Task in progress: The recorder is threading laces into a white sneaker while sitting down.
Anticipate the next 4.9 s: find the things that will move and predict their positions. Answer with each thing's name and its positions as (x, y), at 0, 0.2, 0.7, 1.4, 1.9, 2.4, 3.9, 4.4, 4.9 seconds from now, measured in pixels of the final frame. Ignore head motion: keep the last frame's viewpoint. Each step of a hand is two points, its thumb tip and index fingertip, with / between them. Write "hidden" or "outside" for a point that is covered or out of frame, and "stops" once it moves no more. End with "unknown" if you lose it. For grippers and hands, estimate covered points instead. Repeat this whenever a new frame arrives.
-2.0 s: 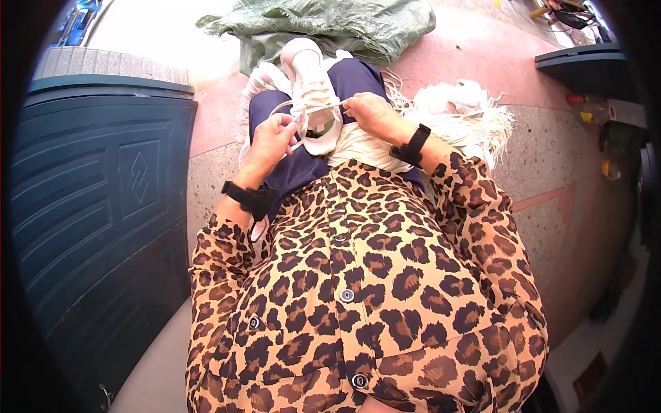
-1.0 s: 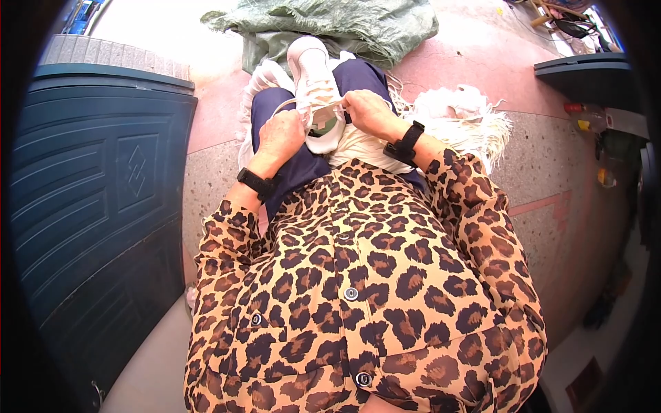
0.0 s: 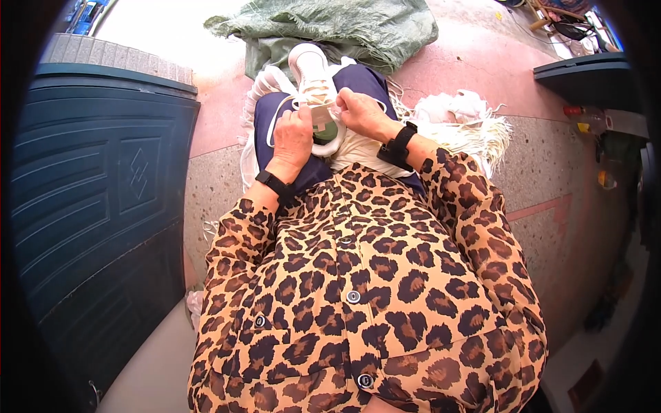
white sneaker upper: hidden hidden hidden hidden hidden hidden (230, 164) (243, 124) (274, 133)
left hand: (308, 121)/(304, 116) (308, 120)/(307, 119) (316, 115)/(315, 112) (329, 121)/(336, 118) (329, 112)/(333, 110) (288, 85)/(287, 86) (204, 182)/(202, 183) (211, 144)/(211, 148) (250, 163)/(261, 165)
right hand: (344, 109)/(342, 100) (345, 104)/(343, 97) (341, 105)/(343, 98) (342, 104)/(343, 99) (339, 107)/(340, 102) (337, 118)/(337, 104) (359, 132)/(360, 130) (296, 87)/(288, 97) (280, 106)/(283, 116)

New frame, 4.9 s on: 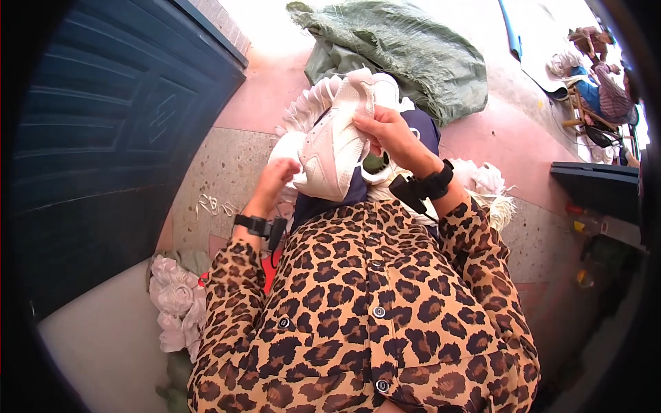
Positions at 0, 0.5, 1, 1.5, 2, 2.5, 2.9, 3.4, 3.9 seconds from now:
white sneaker upper: (337, 139) (380, 124) (376, 131) (384, 131) (402, 133) hidden hidden hidden hidden
white sneaker upper: (286, 153) (284, 116) (349, 102) (353, 122) (382, 129) (374, 124) (373, 128) (375, 133) (374, 137)
cream shoelace: hidden hidden hidden hidden hidden (449, 163) (401, 145) (422, 145) (395, 118)
left hand: (287, 158)/(296, 165) (304, 135)/(287, 150) (338, 140)/(334, 128) (330, 154)/(333, 137) (357, 161)/(375, 136) (359, 173)/(382, 168) (357, 178)/(378, 171) (365, 116)/(362, 112) (377, 120)/(366, 115)
right hand: (356, 117)/(353, 127) (421, 105)/(415, 111) (410, 120)/(406, 122) (393, 134)/(388, 142) (392, 144)/(386, 149) (484, 119)/(473, 122) (381, 157)/(392, 159) (425, 114)/(428, 97) (398, 120)/(392, 124)

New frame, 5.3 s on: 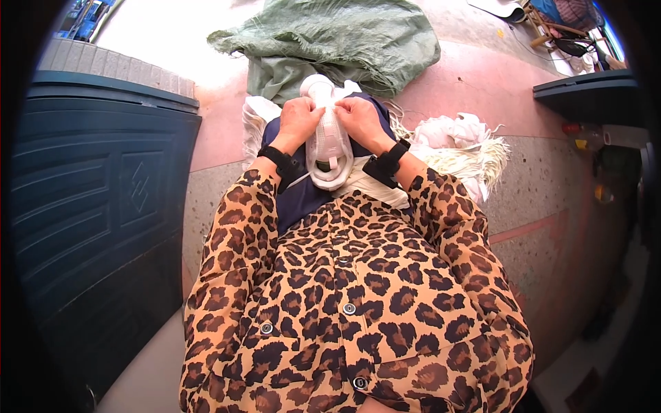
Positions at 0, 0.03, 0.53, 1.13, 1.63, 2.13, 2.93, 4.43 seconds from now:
left hand: (325, 111)/(314, 113) (325, 111)/(313, 112) (326, 114)/(314, 116) (324, 112)/(314, 112) (325, 111)/(312, 111) (325, 111)/(311, 113) (320, 108)/(316, 102) (83, 231)/(82, 233)
right hand: (337, 109)/(335, 107) (337, 109)/(335, 106) (339, 111)/(339, 110) (334, 108)/(331, 112) (336, 108)/(338, 109) (333, 106)/(335, 106) (327, 105)/(320, 99) (570, 121)/(569, 119)

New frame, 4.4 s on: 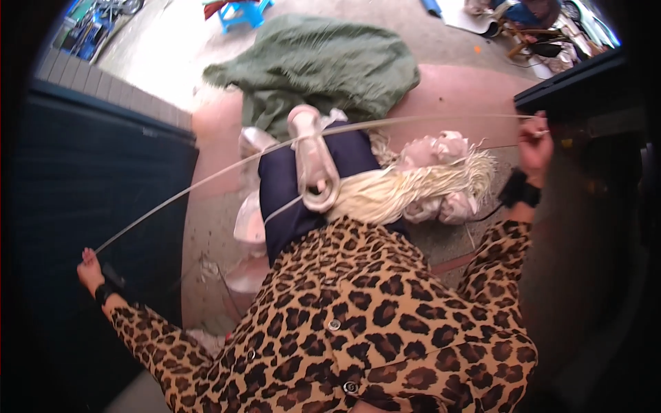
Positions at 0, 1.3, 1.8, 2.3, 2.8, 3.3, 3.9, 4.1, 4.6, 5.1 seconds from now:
cream shoelace: (310, 136) (309, 143) (309, 142) (311, 144) (311, 143) (305, 148) (313, 147) (322, 148) (319, 146) (318, 157)
left hand: (88, 250)/(86, 253) (292, 150)/(290, 151) (300, 148)/(294, 151) (299, 152)/(298, 147) (301, 152)/(300, 148) (303, 152)/(304, 148) (309, 159)/(309, 151) (321, 157)/(320, 153) (318, 153)/(320, 152) (296, 143)/(295, 141)
right hand: (544, 119)/(542, 117) (332, 144)/(330, 144) (322, 148)/(332, 144) (330, 149)/(325, 145) (329, 152)/(325, 148) (313, 163)/(313, 157) (328, 168)/(332, 168) (333, 154)/(337, 157) (322, 143)/(313, 142) (318, 142)/(311, 148)

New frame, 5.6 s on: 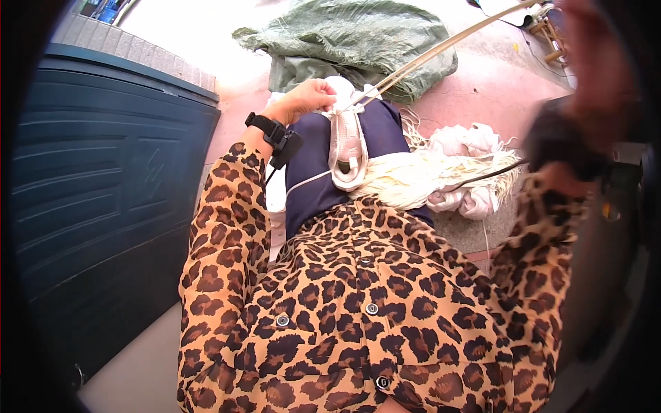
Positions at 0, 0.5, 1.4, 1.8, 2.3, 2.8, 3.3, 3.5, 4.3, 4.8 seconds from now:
cream shoelace: (377, 106) (415, 73) (432, 55) (395, 54) (387, 80) (409, 85) (420, 85) (425, 85) (354, 113) (352, 111)
left hand: (337, 102)/(335, 98) (358, 101)/(369, 86) (372, 98)/(371, 96) (356, 96)/(360, 88) (333, 113)/(324, 117) (344, 94)/(339, 91) (353, 106)/(353, 104) (357, 109)/(357, 106) (337, 110)/(329, 112) (339, 107)/(336, 110)

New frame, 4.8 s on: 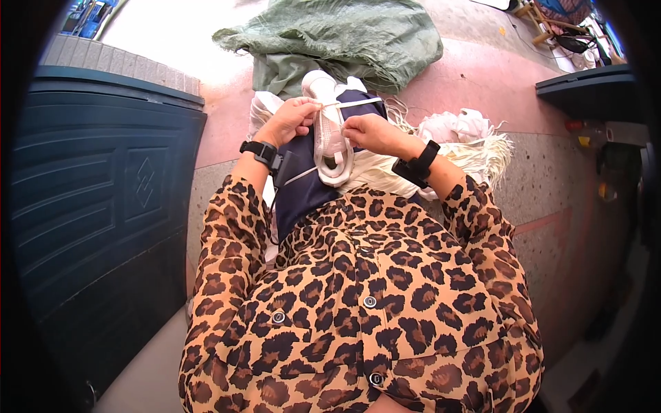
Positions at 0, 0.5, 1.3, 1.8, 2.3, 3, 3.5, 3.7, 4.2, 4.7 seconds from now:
cream shoelace: (334, 107) (325, 107) (337, 67) (326, 94) (323, 101) (325, 107) (324, 109) (322, 109) (324, 108) (330, 108)
left hand: (320, 105)/(317, 107) (315, 90)/(312, 92) (323, 93)/(316, 96) (327, 115)/(321, 107) (95, 147)/(95, 156) (308, 125)/(313, 126) (308, 118)/(306, 120) (309, 119)/(305, 121) (320, 127)/(309, 125) (321, 112)/(315, 104)
right hand: (346, 133)/(345, 135) (343, 142)/(342, 142) outside unknown

